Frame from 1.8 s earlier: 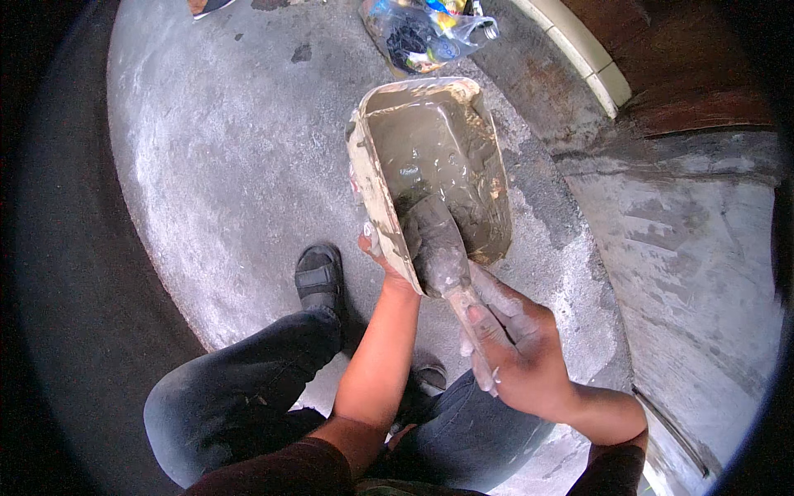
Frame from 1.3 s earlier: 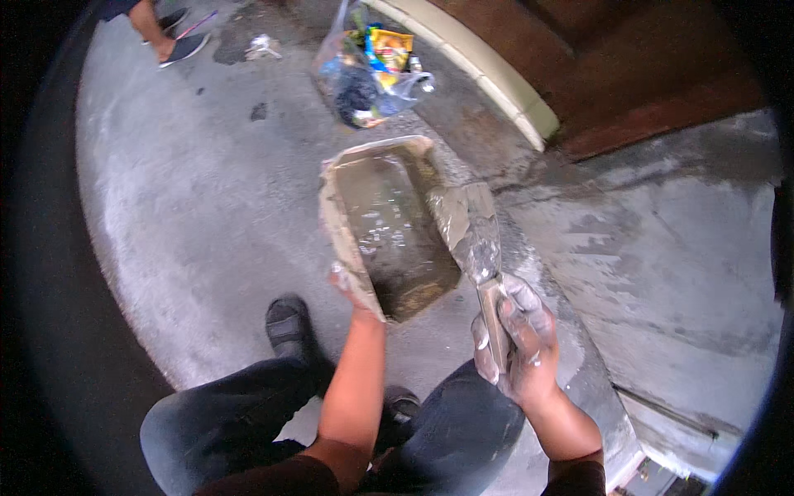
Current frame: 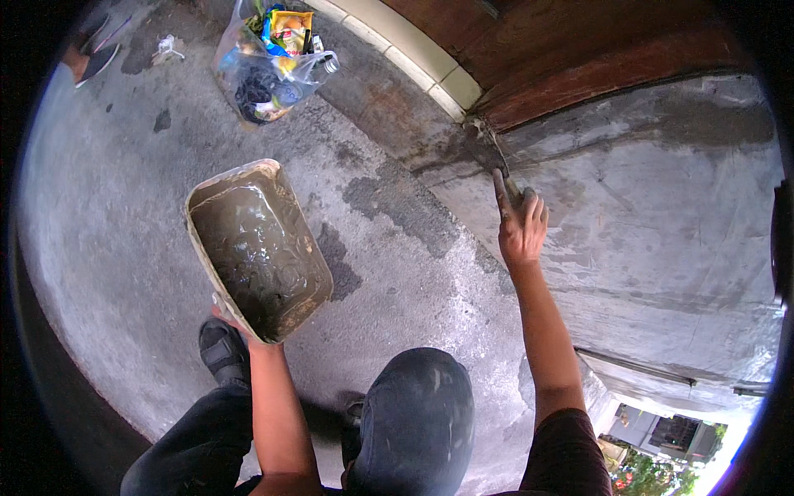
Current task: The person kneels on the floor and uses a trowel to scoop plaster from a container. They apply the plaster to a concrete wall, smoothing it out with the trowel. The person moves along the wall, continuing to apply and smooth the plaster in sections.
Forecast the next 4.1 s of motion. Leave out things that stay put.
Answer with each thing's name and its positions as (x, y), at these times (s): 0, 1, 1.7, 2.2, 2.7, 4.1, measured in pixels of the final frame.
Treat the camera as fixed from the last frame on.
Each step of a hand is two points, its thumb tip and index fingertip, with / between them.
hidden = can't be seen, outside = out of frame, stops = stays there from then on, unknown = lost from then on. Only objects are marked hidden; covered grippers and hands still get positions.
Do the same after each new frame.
metal trowel with wooden handle: (502, 167) (478, 147) (473, 169) (517, 182) (531, 183) (509, 181)
right hand: (519, 209)/(500, 174) (480, 188)/(488, 172) (491, 220)/(488, 187) (535, 227)/(529, 196) (552, 227)/(541, 201) (513, 231)/(514, 199)

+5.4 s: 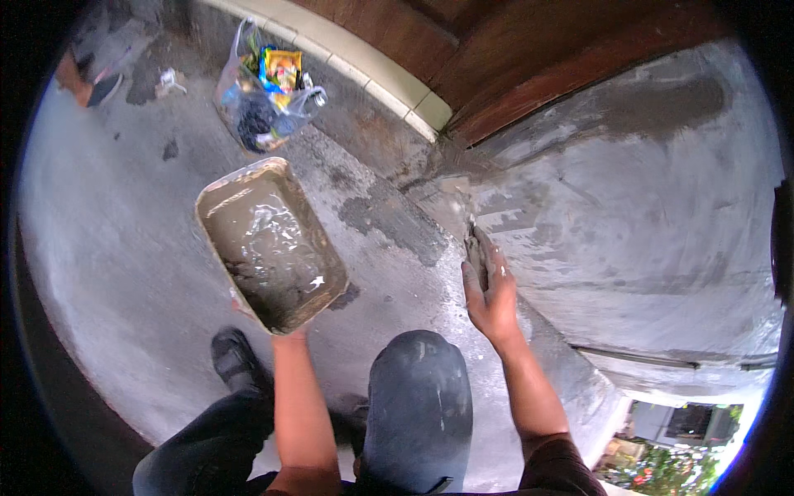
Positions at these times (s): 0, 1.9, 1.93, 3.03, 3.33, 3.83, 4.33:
metal trowel with wooden handle: (470, 226) (451, 168) (451, 168) (424, 173) (422, 165) (442, 170) (457, 182)
right hand: (470, 265)/(479, 234) (472, 181)/(443, 169) (473, 181)/(445, 168) (435, 185)/(416, 181) (432, 174)/(411, 173) (459, 178)/(439, 176) (479, 188)/(456, 191)

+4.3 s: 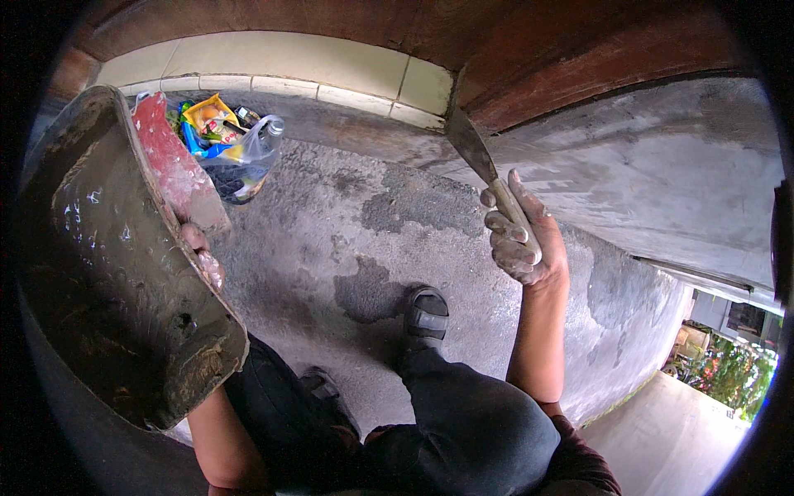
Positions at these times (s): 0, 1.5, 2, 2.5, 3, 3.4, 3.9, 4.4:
metal trowel with wooden handle: (491, 180) (457, 170) (468, 185) (458, 194) (483, 177) (524, 179) (494, 216) (529, 176)
right hand: (521, 177)/(494, 196) (477, 173)/(448, 202) (490, 196)/(457, 222) (479, 193)/(454, 224) (516, 174)/(484, 194) (565, 183)/(532, 200) (518, 222)/(498, 241) (559, 173)/(536, 195)

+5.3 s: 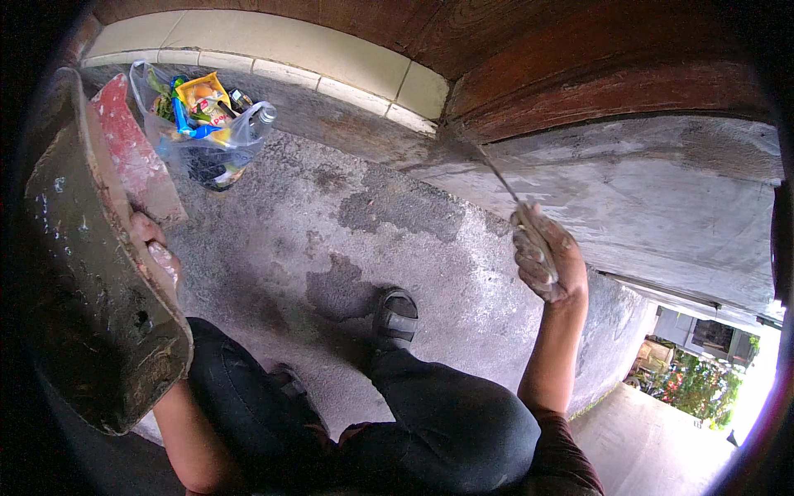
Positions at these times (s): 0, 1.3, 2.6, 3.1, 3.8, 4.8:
rectangular plastic plaster container: hidden (98, 261) hidden (90, 262) (88, 232) (74, 297)
metal trowel with wooden handle: (515, 201) (474, 200) (449, 222) (476, 227) (512, 170) (474, 192)
right hand: (546, 211)/(522, 222) (467, 219)/(450, 220) (445, 247)/(433, 244) (490, 255)/(496, 245) (530, 188)/(542, 191) (486, 221)/(491, 204)

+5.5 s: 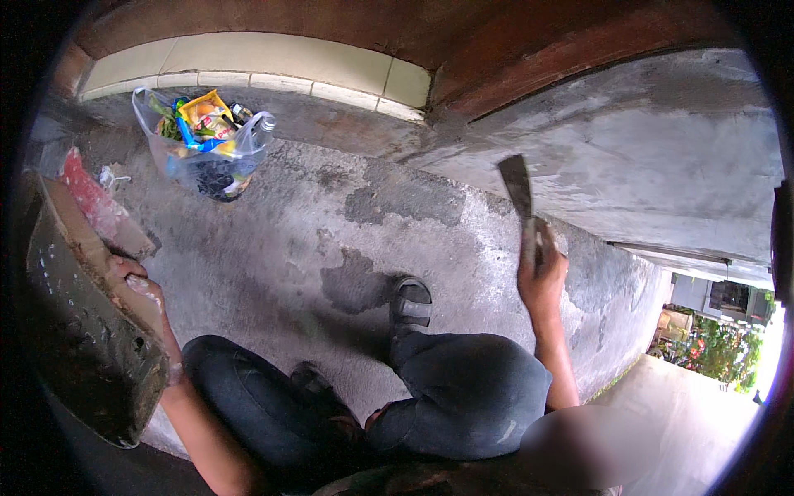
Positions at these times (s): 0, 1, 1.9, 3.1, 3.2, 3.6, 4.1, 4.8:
rectangular plastic plaster container: (94, 312) (93, 271) (92, 285) (102, 272) (102, 276) (103, 281) (96, 287) (212, 203)
metal trowel with wooden handle: (525, 208) (543, 190) (488, 181) (461, 166) (487, 169) (487, 186) (470, 205) (393, 156)
left hand: (93, 291)/(95, 247) (126, 259)/(131, 231) (109, 294)/(110, 256) (102, 279)/(109, 232) (102, 279)/(108, 232) (103, 274)/(113, 219) (105, 294)/(108, 247) (171, 264)/(208, 201)
right hand: (527, 235)/(533, 219) (543, 218)/(550, 202) (504, 216)/(511, 199) (478, 201)/(484, 180) (501, 200)/(507, 181) (506, 220)/(512, 205) (473, 244)/(475, 232) (414, 220)/(435, 173)

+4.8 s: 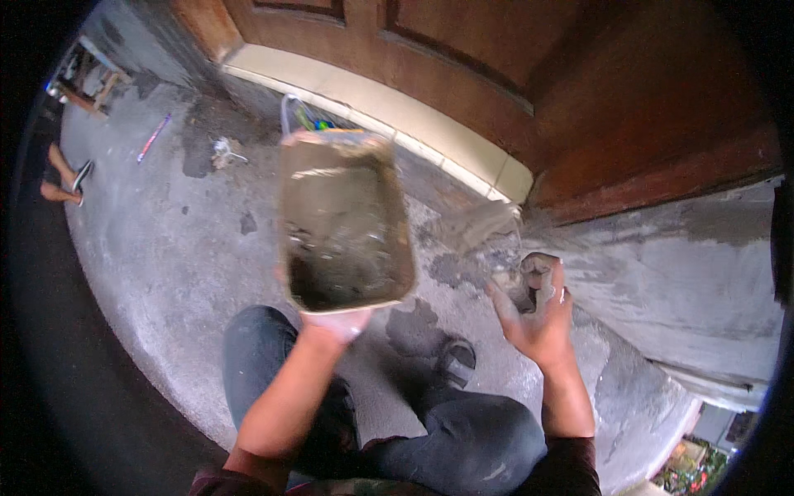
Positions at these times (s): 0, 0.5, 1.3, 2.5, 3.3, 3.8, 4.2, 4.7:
rectangular plastic plaster container: (345, 223) (376, 195) (224, 209) (261, 245) (242, 232) (225, 234) (218, 225) (214, 221)
metal trowel with wooden handle: (496, 242) (504, 267) (512, 264) (501, 215) (567, 194) (538, 254) (561, 258) (557, 272)
left hand: (291, 253)/(341, 221) (300, 234)/(357, 199) (204, 248)/(243, 213) (186, 263)/(213, 209) (177, 257)/(198, 205) (174, 263)/(206, 220) (174, 259)/(205, 213) (185, 239)/(219, 195)
right hand: (496, 292)/(521, 263) (541, 301)/(511, 272) (524, 304)/(532, 274) (526, 202)/(520, 196) (583, 245)/(591, 226) (539, 275)/(552, 273) (564, 278)/(576, 274) (560, 294)/(574, 290)

